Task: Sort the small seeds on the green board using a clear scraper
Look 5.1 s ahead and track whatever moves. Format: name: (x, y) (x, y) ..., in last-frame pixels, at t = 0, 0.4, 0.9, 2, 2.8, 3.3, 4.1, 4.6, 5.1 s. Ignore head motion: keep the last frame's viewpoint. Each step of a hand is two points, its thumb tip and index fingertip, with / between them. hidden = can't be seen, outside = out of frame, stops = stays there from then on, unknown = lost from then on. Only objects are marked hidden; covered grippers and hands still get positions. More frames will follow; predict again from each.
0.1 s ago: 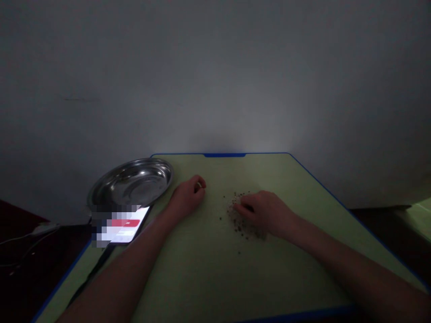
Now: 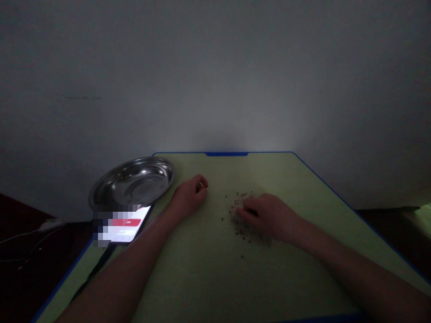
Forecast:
clear plastic scraper: (251, 231) (257, 245) (257, 300) (275, 245) (275, 243) (278, 257) (258, 252) (227, 255) (247, 318)
pile of small mixed seeds: (242, 220) (242, 207) (244, 216) stops
right hand: (239, 209)/(251, 221) (243, 227)/(256, 237) (235, 279)/(252, 282) (251, 229)/(271, 235) (252, 228)/(275, 233) (253, 242)/(275, 246) (239, 233)/(259, 242) (210, 235)/(226, 239) (220, 311)/(240, 297)

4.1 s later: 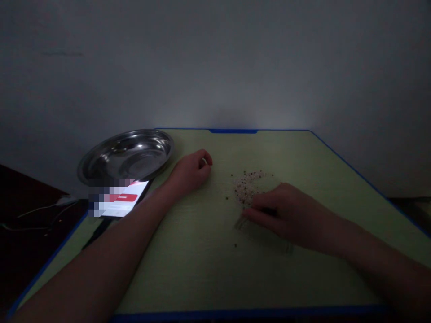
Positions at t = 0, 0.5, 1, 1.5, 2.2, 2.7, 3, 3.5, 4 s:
clear plastic scraper: (265, 234) (229, 236) (250, 301) (273, 242) (284, 202) (256, 194) (253, 205) (262, 233) (260, 241)
pile of small mixed seeds: (249, 187) (249, 187) (249, 187) (249, 187) (249, 187) (247, 194) (247, 198) (252, 191) (253, 190)
right hand: (244, 213)/(267, 224) (211, 214)/(229, 219) (219, 292)/(242, 278) (265, 222)/(278, 233) (275, 185)/(282, 189) (248, 181)/(254, 180) (241, 192)/(250, 195) (252, 213)/(260, 217) (250, 222)/(258, 230)

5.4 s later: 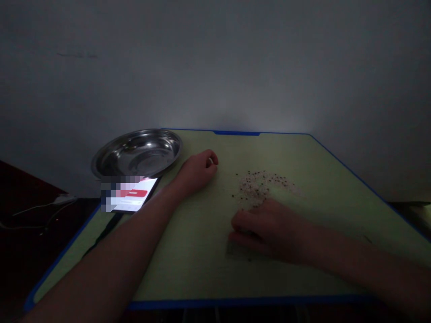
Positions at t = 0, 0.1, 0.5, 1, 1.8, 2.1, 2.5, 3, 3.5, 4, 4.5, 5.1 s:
clear plastic scraper: (253, 253) (258, 274) (269, 297) (279, 203) (301, 235) (296, 257) (295, 272) (293, 287) (287, 230) (293, 252) (283, 237) (281, 248)
right hand: (234, 234)/(243, 236) (236, 251)/(245, 252) (244, 279)/(261, 284) (265, 186)/(270, 189) (285, 217)/(289, 221) (278, 239)/(288, 246) (275, 249)/(287, 258) (273, 262)/(287, 276) (274, 214)/(280, 220) (279, 231)/(286, 239) (269, 219)/(278, 226) (268, 229)/(278, 238)

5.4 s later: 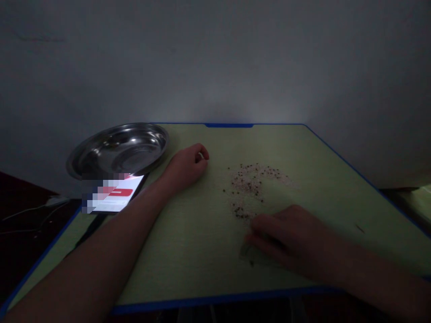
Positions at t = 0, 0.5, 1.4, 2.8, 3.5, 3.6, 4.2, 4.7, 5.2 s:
clear plastic scraper: (268, 257) (272, 295) (271, 283) (280, 245) (288, 238) (290, 240) (291, 263) (291, 282) (288, 293)
right hand: (252, 237)/(264, 246) (256, 280)/(263, 291) (248, 263)/(262, 274) (268, 226)/(276, 235) (273, 222)/(280, 228) (277, 223)/(283, 229) (278, 243)/(282, 252) (280, 260)/(283, 269) (268, 270)/(281, 284)

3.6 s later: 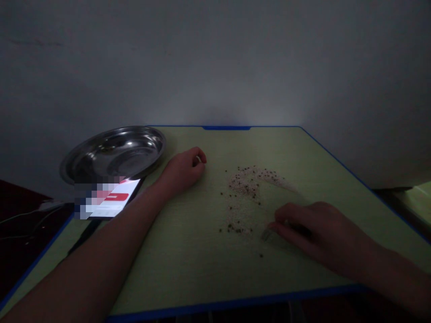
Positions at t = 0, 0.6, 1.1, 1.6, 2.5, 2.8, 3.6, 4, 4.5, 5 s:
clear plastic scraper: (287, 243) (288, 266) (288, 286) (285, 297) (256, 246) (258, 221) (246, 220) (242, 218) (221, 233) (240, 289)
pile of small mixed seeds: (246, 189) (246, 189) (246, 189) (246, 189) (247, 186) (246, 184) (246, 180) (250, 178) stops
right hand: (274, 226)/(280, 232) (274, 246)/(280, 254) (277, 263)/(280, 272) (265, 274)/(278, 288) (249, 225)/(255, 236) (250, 203)/(254, 209) (239, 203)/(241, 209) (234, 198)/(237, 202) (202, 218)/(213, 216) (221, 267)/(231, 269)

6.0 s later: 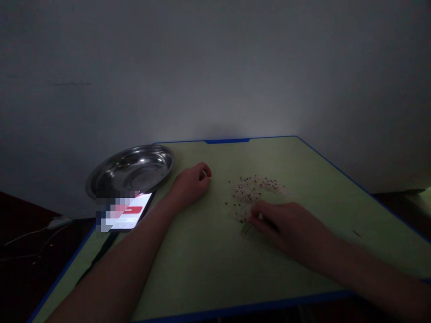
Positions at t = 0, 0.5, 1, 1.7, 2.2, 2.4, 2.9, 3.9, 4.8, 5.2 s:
clear plastic scraper: (264, 236) (269, 207) (271, 220) (252, 232) (255, 288) (260, 296) (277, 226) (270, 219) (261, 293) (285, 247)
right hand: (253, 216)/(255, 222) (259, 192)/(262, 195) (261, 204)/(265, 209) (238, 215)/(244, 219) (230, 268)/(240, 265) (235, 275)/(246, 279) (264, 209)/(270, 216) (257, 203)/(262, 208) (240, 273)/(255, 278) (265, 228)/(275, 235)

